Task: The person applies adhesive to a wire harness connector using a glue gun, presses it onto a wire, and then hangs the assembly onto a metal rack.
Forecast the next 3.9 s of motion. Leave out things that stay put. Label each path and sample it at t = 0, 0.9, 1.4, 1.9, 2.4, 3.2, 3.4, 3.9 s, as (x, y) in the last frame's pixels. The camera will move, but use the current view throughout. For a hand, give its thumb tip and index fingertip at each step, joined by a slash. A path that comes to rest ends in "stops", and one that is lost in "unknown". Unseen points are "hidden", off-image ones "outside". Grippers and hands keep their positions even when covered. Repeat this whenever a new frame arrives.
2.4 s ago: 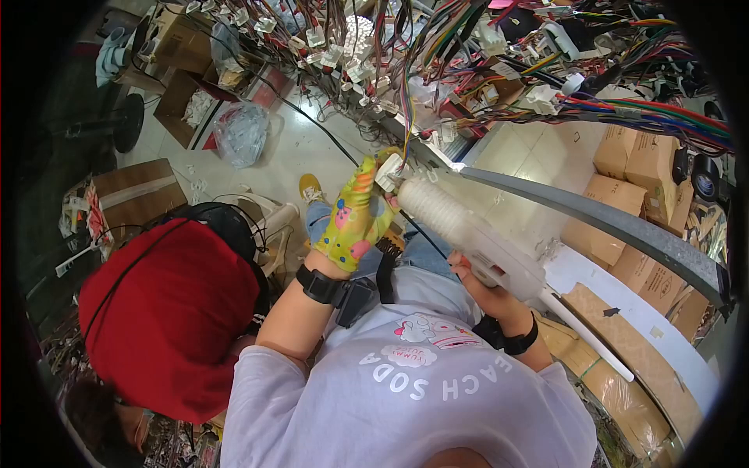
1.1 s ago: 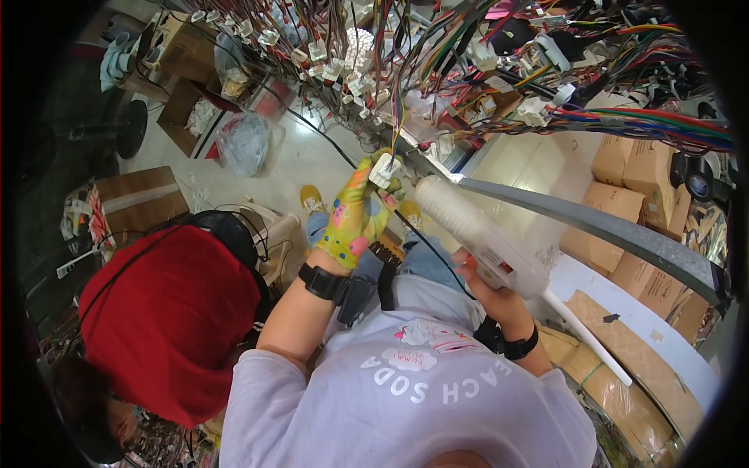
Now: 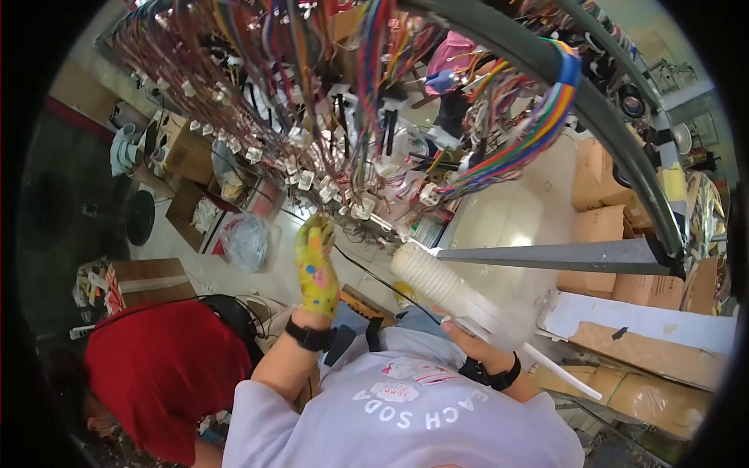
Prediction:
white hot glue gun: (459, 298) (499, 321) (494, 310) (525, 268) (537, 143) (498, 53) (474, 49) (539, 124)
multicolored wire harness bundle with white connectors: (497, 164) (446, 177) (447, 168) (464, 126) (442, 194) hidden hidden hidden
left hand: (316, 227)/(321, 216) (408, 249)/(413, 216) (394, 260)/(390, 227) (403, 260)/(408, 228) (414, 258)/(416, 230) (397, 265)/(404, 239) stops
right hand: (440, 328)/(445, 306) (480, 337)/(484, 317) (473, 344)/(481, 316) (493, 318)/(554, 197) (487, 227)/(491, 191) (465, 181)/(482, 123) (451, 172)/(464, 116) (480, 213)/(491, 182)

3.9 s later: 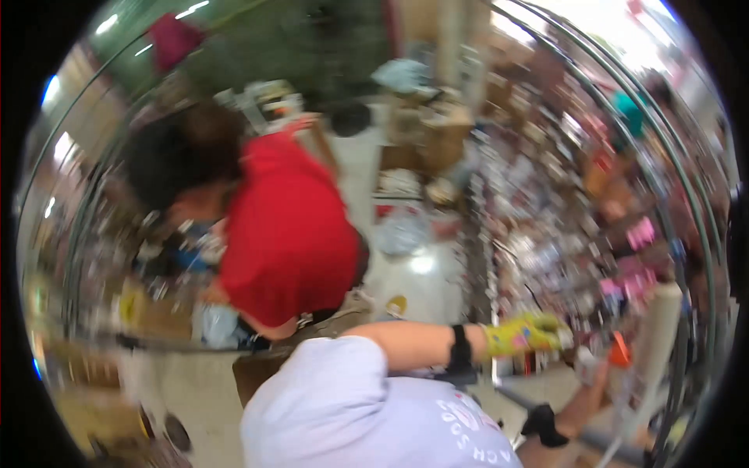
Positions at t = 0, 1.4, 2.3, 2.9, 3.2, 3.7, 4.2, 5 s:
white hot glue gun: (655, 349) (530, 413) (536, 408) stops
left hand: (561, 344)/(567, 338) (554, 342)/(558, 324) stops
right hand: (597, 367)/(613, 358) (507, 417)/(520, 405) (514, 412)/(528, 402) stops

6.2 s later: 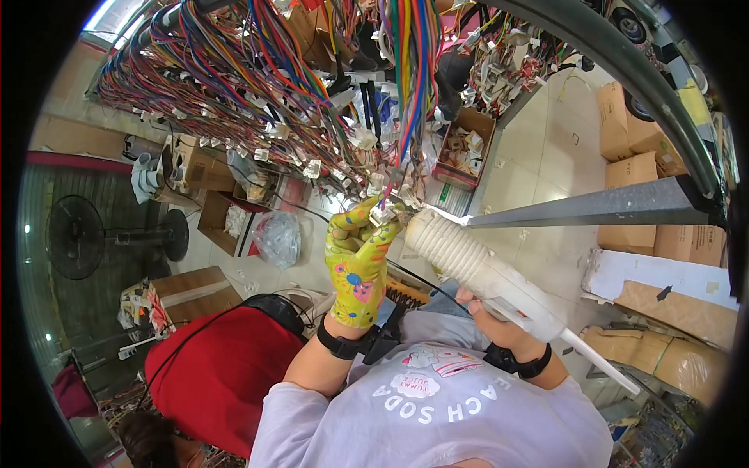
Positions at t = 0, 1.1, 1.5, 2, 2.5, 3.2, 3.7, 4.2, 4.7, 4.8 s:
left hand: (388, 230)/(363, 212) (365, 217)/(373, 188) (365, 220)/(369, 186) (363, 216)/(373, 189) (364, 222)/(392, 198) (361, 220)/(392, 197) unknown
right hand: (469, 307)/(469, 291) (471, 310)/(471, 289) (472, 311)/(470, 292) (479, 304)/(469, 295) stops

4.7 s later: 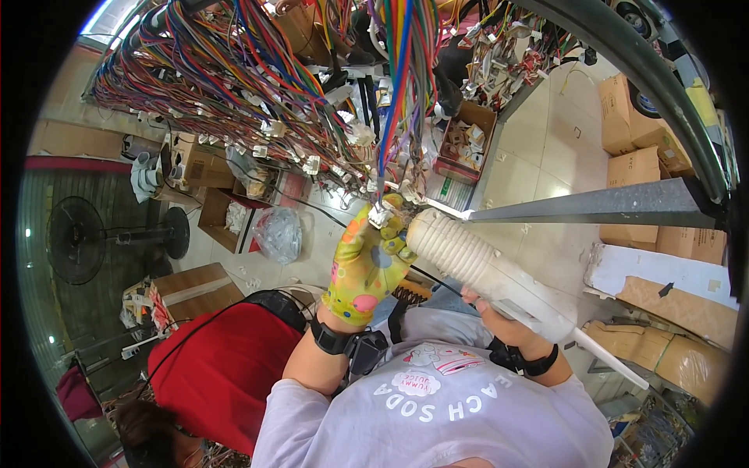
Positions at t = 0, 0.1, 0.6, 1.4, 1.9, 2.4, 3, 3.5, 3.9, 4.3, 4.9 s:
white hot glue gun: (493, 274) (493, 272) (496, 282) (513, 274) (521, 281) (518, 269) (520, 274) (507, 270) (512, 267) (539, 272) (530, 264)
multicolored wire harness bundle with white connectors: (397, 138) (397, 138) (407, 127) (427, 128) (438, 110) (457, 117) (457, 123) (443, 129) (451, 124) (418, 114) (386, 116)
left hand: (358, 218)/(393, 199) (361, 215)/(393, 197) (372, 210)/(388, 183) (382, 210)/(382, 174) (390, 194)/(406, 174) (399, 201)/(401, 203) (411, 209)/(414, 205) (395, 237)/(396, 221) (412, 219)/(418, 205) (452, 216)/(456, 207) (420, 216)/(420, 205)
right hand: (483, 300)/(475, 290) (483, 299)/(475, 290) (484, 310)/(472, 296) (487, 309)/(478, 290) (489, 319)/(485, 289) (487, 308)/(484, 275) (488, 310)/(487, 276) (483, 307)/(485, 267) (487, 307)/(488, 270) (506, 308)/(512, 272) (503, 305)/(506, 265)

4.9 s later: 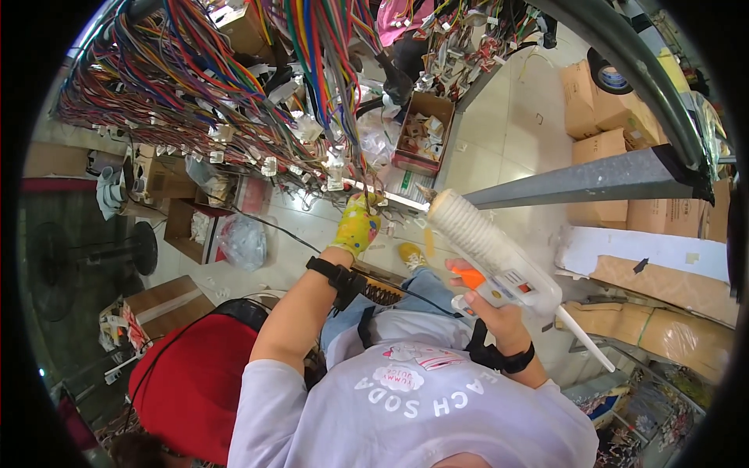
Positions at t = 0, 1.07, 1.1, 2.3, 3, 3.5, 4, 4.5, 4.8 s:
multicolored wire harness bundle with white connectors: (339, 111) (335, 110) (335, 110) (336, 107) (340, 108) (338, 107) (336, 108) (321, 108) (312, 109)
left hand: (379, 210)/(379, 200) (407, 229)/(404, 212) (407, 228)/(403, 211) (366, 219)/(366, 200) (396, 217)/(400, 195) (393, 211)/(399, 203) (380, 220)/(376, 199) (357, 230)/(352, 202) (350, 220)/(342, 198)

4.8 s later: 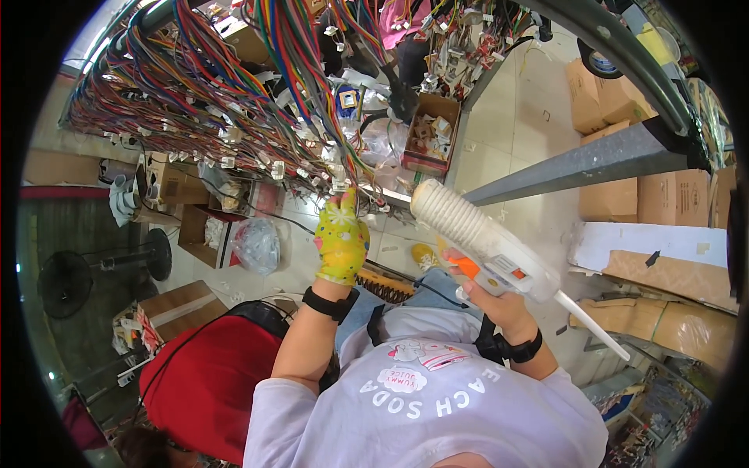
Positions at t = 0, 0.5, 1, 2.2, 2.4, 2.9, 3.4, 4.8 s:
white hot glue gun: (486, 240) (485, 241) (485, 241) (485, 238) (486, 237) (492, 235) (471, 248) (405, 261)
multicolored wire harness bundle with white connectors: (316, 111) (310, 112) (314, 112) (321, 113) (327, 111) (335, 106) (336, 110) (380, 109)
left hand: (358, 217)/(349, 196) (359, 210)/(355, 201) (374, 217)/(374, 213) (378, 214)/(384, 208) (383, 211)/(386, 202) (394, 211)/(399, 187) (388, 215)/(395, 205) (393, 261)/(395, 244)
right hand: (466, 284)/(463, 246) (467, 285)/(461, 253) (466, 285)/(463, 249) (467, 282)/(461, 250) (468, 283)/(462, 246) (471, 280)/(466, 248) (454, 281)/(446, 223) (404, 295)/(384, 237)

